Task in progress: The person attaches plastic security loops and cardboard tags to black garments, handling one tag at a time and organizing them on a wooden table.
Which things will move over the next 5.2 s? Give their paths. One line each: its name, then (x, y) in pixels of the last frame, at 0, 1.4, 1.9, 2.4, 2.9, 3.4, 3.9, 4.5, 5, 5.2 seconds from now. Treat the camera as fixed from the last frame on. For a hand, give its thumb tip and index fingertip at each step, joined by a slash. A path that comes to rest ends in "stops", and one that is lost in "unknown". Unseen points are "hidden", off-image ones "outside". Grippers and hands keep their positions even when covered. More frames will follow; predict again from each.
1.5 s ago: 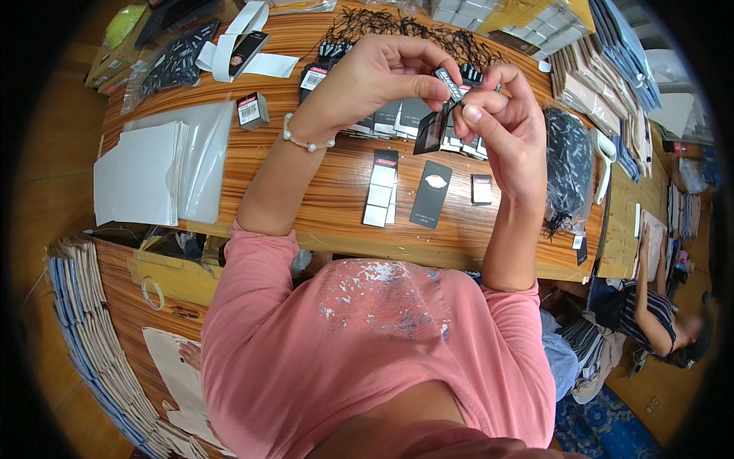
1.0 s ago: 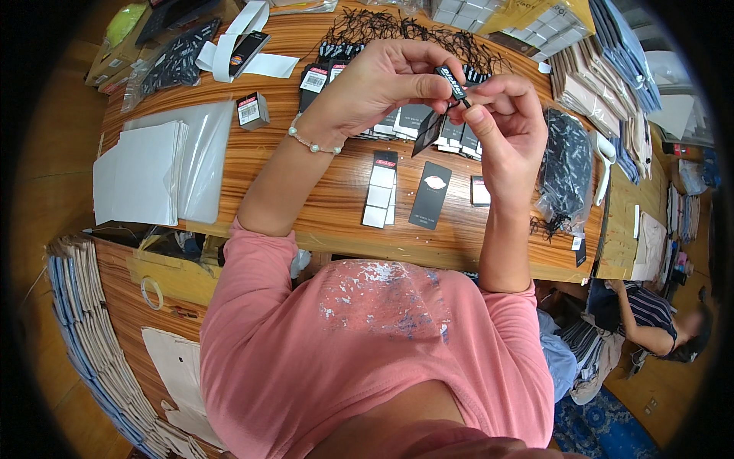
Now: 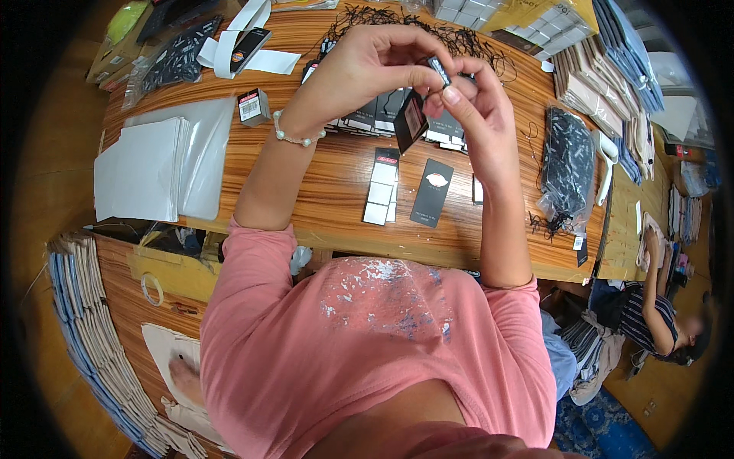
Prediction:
black hang tag set with string loop: (409, 120) (460, 104) (448, 110) (451, 110) (455, 110) stops
black logo hang tag: (431, 193) (431, 193) (431, 193) (431, 193) (431, 193) (431, 193) (431, 193) (432, 199) (459, 197) (467, 197)
left hand: (435, 81)/(449, 67) (468, 91)/(469, 72) (456, 94)/(456, 71) (445, 157)/(471, 129) (457, 187)/(480, 168) (436, 190)/(444, 168) (417, 194)/(422, 162) (422, 196)/(424, 161) (451, 182)/(454, 160) (456, 181)/(462, 159)
right hand: (441, 88)/(443, 70) (492, 30)/(481, 32) (462, 31)/(458, 38) (583, 247)/(566, 227) outside/(451, 455) (536, 207)/(535, 199) (481, 197)/(488, 177) (470, 197)/(473, 187) (467, 190)/(481, 170) (499, 202)/(507, 194)

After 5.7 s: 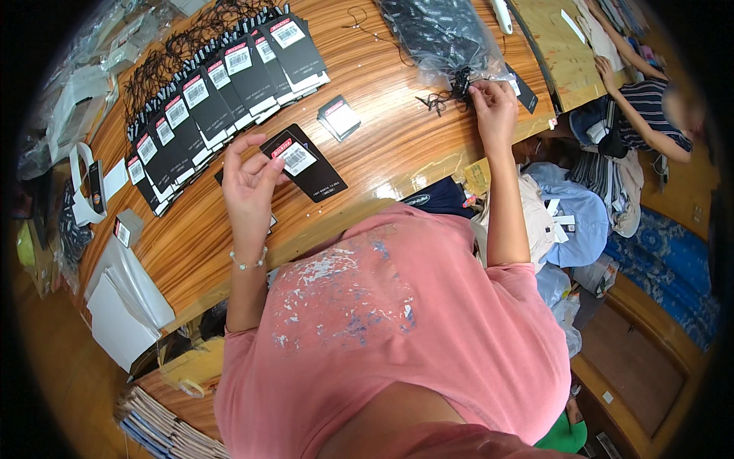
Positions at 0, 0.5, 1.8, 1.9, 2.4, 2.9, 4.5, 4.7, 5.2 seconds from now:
black logo hang tag: (307, 165) (305, 170) (322, 205) (310, 209) (319, 198) (324, 194) (273, 141) stops
small barcode tag: (292, 155) (291, 160) (314, 197) (301, 202) (311, 191) (317, 183) (272, 142) stops
black string loop with plastic seal: hidden (476, 86) (320, 171) (304, 174) (311, 164) (323, 125) (311, 159) stops
left hand: (278, 158)/(261, 137) (279, 162)/(264, 139) (304, 194)/(307, 186) (291, 197)/(294, 190) (299, 191)/(304, 181) (310, 175)/(315, 165) (273, 149)/(264, 133) stops
right hand: (476, 88)/(480, 85) (477, 88)/(482, 87) (339, 185)/(329, 169) (350, 182)/(336, 162) (373, 152)/(346, 135) (415, 55)/(395, 56) (294, 141)/(301, 140) stops

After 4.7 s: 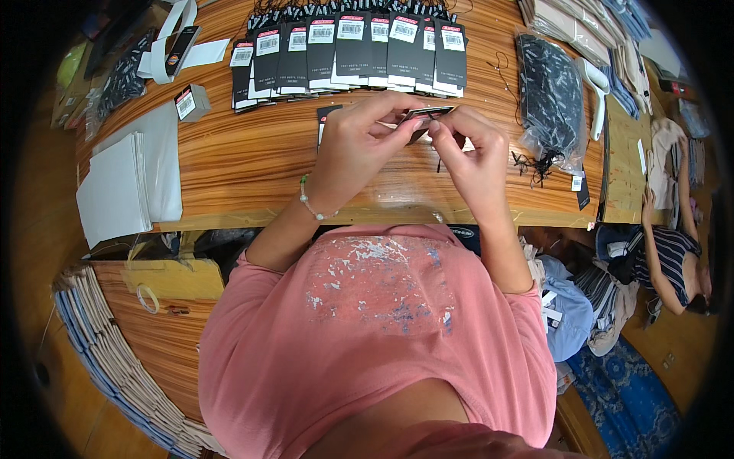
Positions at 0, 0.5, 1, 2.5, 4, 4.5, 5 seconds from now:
black logo hang tag: (427, 115) (424, 115) (426, 120) (418, 143) (415, 148) (417, 155) (418, 156)
small barcode tag: (422, 115) (419, 117) (421, 122) hidden (410, 144) (413, 153) (415, 153)
black string loop with plastic seal: (438, 149) (438, 150) (437, 151) hidden (423, 131) (415, 131) (414, 124)
long white-panel hang tag: (323, 129) (323, 129) (323, 129) (323, 129) (323, 149) (396, 119) (404, 127)
left hand: (416, 121)/(418, 103) (413, 123)/(418, 103) (413, 130)/(419, 113) (400, 148)/(412, 143) (326, 131)/(315, 110) (394, 127)/(394, 110) (399, 135)/(401, 118)
right hand: (436, 126)/(437, 130) (435, 127)/(435, 128) (430, 123)/(424, 131) (426, 134)/(419, 139) (438, 134)/(436, 118) (418, 127)/(426, 116) (417, 130)/(430, 112)

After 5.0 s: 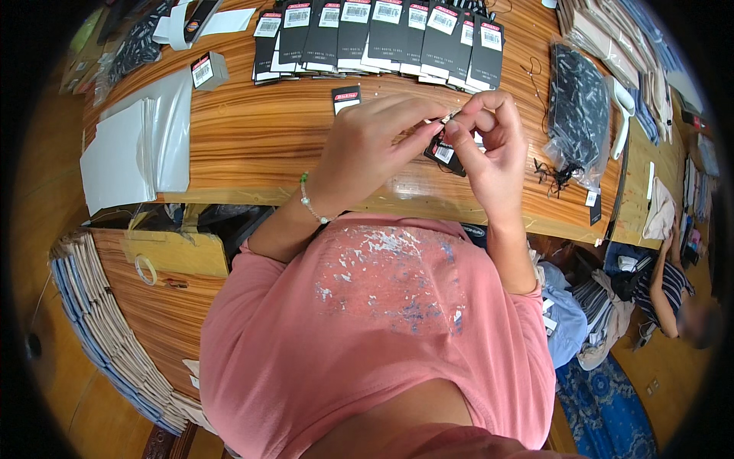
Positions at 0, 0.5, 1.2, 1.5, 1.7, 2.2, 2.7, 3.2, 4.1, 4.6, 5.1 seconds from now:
black logo hang tag: (448, 153) (447, 151) (450, 155) (454, 162) (455, 159) (427, 117) (429, 153) (431, 131) (424, 147) (430, 137) (421, 151)
small barcode tag: (445, 149) (442, 148) (438, 147) (452, 159) (454, 156) (445, 146) (434, 134) (428, 128) (425, 145) hidden hidden
black string loop with plastic seal: (448, 119) (442, 118) (445, 120) (456, 116) (463, 115) (465, 111) (451, 119) (444, 122) (423, 115) (424, 124) (423, 139)
long white-panel hang tag: (437, 120) (433, 119) (381, 76) (396, 82) (398, 81) (429, 106) (443, 105) (439, 122) hidden hidden hidden
left hand: (431, 128)/(436, 111) (426, 125)/(430, 110) (422, 136)/(437, 128) (419, 136)/(432, 129) (418, 136)/(430, 128) (411, 108)/(418, 105) (442, 138)/(438, 110) (428, 127)/(420, 106) (428, 128)/(427, 98) (423, 134)/(426, 112) (428, 155)/(428, 128)
right hand: (451, 125)/(466, 109) (446, 124)/(463, 103) (456, 114)/(446, 112) (474, 103)/(466, 106) (486, 102)/(478, 104) (535, 116)/(526, 112) (554, 111)/(541, 102) (566, 118)/(552, 106) (453, 138)/(468, 116) (454, 135)/(473, 118) (434, 150)/(446, 132)

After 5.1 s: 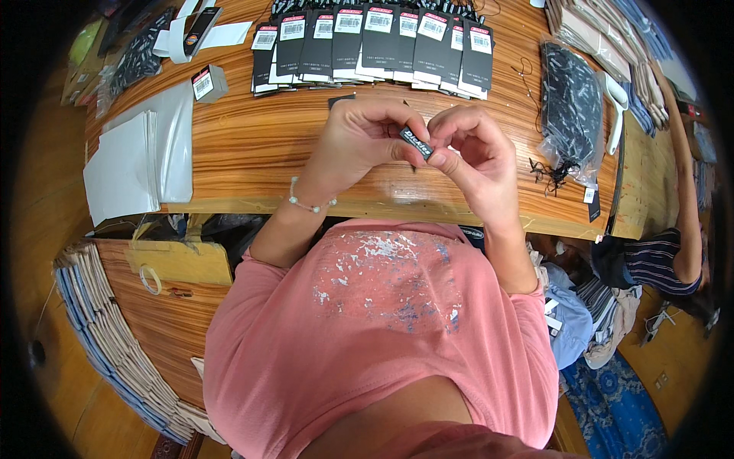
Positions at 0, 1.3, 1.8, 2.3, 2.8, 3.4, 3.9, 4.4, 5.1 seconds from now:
black logo hang tag: (415, 155) (410, 105) (408, 48) stops
small barcode tag: hidden (418, 88) (412, 27) (410, 26) stops
black string loop with plastic seal: (416, 143) (464, 28) outside outside hidden hidden hidden hidden hidden
stack of black logo tags: (201, 31) (201, 31) (201, 31) (201, 31) (201, 31) (203, 24) (204, 19) (202, 37) (213, 17)
left hand: (421, 158)/(421, 132) (415, 87)/(412, 38) (409, 27)/(411, 9) (405, 37)/(402, 12) (405, 91)/(412, 50) (353, 145)/(335, 95) (210, 28)/(210, 26) (213, 27)/(201, 14) (230, 19)/outside
right hand: (428, 153)/(438, 135) (480, 26)/(458, 23) outside outside outside (476, 139)/(479, 113) (497, 130)/(504, 109) (508, 132)/(510, 110) (491, 136)/(491, 110)

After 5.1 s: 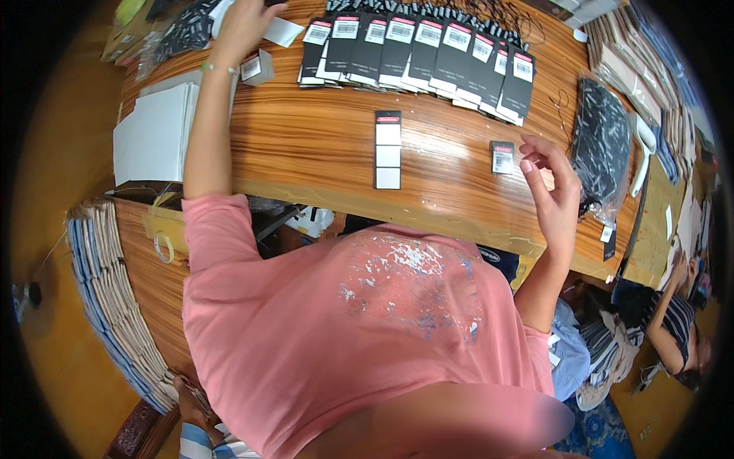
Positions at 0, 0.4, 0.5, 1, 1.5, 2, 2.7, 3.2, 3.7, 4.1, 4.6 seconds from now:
stack of black logo tags: (273, 3) (456, 139) (459, 150) (461, 173) (454, 163) (462, 182) stops
black logo hang tag: hidden hidden hidden hidden (449, 160) (451, 162) (470, 183) (472, 178) (465, 181) stops
small barcode tag: (502, 158) (502, 158) (502, 158) (502, 158) (502, 158) (502, 157) (473, 170) (471, 162) (465, 164) stops
black string loop with plastic seal: hidden hidden hidden hidden hidden hidden hidden hidden hidden (593, 207) (635, 216)
left hand: (288, 8)/outside (432, 139)/(449, 100) (439, 148)/(447, 104) (446, 169)/(452, 152) (444, 143)/(460, 123) (446, 160)/(447, 123) (468, 165)/(478, 145) (466, 158)/(477, 140) (459, 159)/(470, 140) unknown
right hand: (522, 161)/(525, 136) (475, 152)/(480, 117) (490, 171)/(497, 146) (470, 189)/(476, 172) (480, 194)/(487, 179) (506, 164)/(513, 141) (536, 190)/(543, 181) (573, 227)/(574, 231) (601, 207)/(604, 200) (595, 208)/(601, 204) (633, 221)/(639, 215)

